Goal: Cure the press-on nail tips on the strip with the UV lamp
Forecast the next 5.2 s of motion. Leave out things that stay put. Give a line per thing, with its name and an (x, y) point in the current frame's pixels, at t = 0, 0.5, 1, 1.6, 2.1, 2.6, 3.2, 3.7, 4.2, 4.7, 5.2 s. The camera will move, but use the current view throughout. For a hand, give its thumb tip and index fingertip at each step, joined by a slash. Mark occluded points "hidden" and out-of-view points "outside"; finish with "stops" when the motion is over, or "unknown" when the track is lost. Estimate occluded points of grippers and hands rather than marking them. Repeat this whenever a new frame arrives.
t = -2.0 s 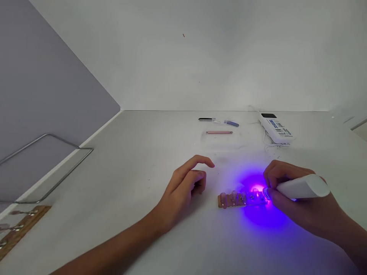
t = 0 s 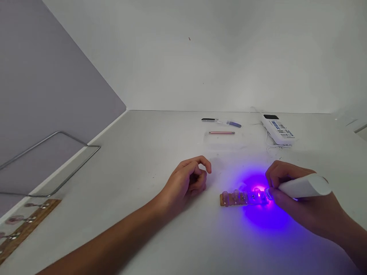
left hand: (201, 174)/(206, 176) (199, 179)/(206, 177) (201, 180)/(210, 176) (201, 179)/(205, 180) (202, 182)/(202, 184) (204, 178)/(205, 184) (205, 180)/(206, 184) (203, 183)/(207, 184) (206, 181)/(208, 184) (207, 180)/(207, 184) (210, 178)/(209, 181)

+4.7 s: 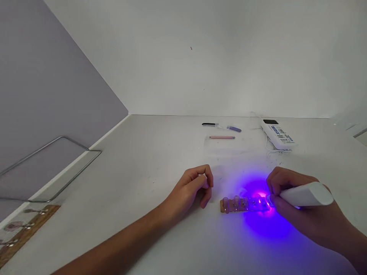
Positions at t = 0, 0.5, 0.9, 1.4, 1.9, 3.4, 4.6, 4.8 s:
left hand: (208, 186)/(208, 190) (211, 184)/(210, 187) (218, 176)/(213, 179) (218, 175)/(213, 179) (219, 177)/(214, 180) (220, 184)/(213, 183) stops

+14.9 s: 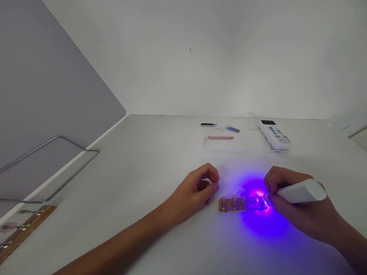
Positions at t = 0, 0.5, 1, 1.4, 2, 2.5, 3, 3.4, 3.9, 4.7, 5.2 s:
wooden strip with press-on nail tips: (243, 204) (243, 204) (243, 204) (243, 204) (243, 204) (243, 204) (243, 204) (243, 204) (244, 205) (250, 204) (250, 205)
left hand: (218, 187)/(213, 186) (218, 188)/(213, 186) (217, 190)/(214, 188) (216, 190)/(214, 188) (215, 190)/(214, 188) (216, 190)/(213, 188) (214, 192)/(213, 188) (214, 192)/(214, 189) (216, 213)/(219, 209) (228, 208)/(227, 207) (215, 197)/(226, 198)

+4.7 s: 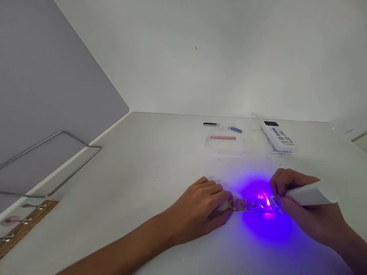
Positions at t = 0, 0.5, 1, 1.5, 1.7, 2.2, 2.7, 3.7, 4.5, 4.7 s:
left hand: (230, 209)/(229, 207) (217, 197)/(229, 198) (226, 201)/(224, 208) (229, 202)/(226, 208) (230, 203)/(225, 208) (232, 206)/(225, 209) (232, 205)/(225, 207) (218, 199)/(227, 204) (216, 199)/(223, 208) (216, 200)/(224, 207)

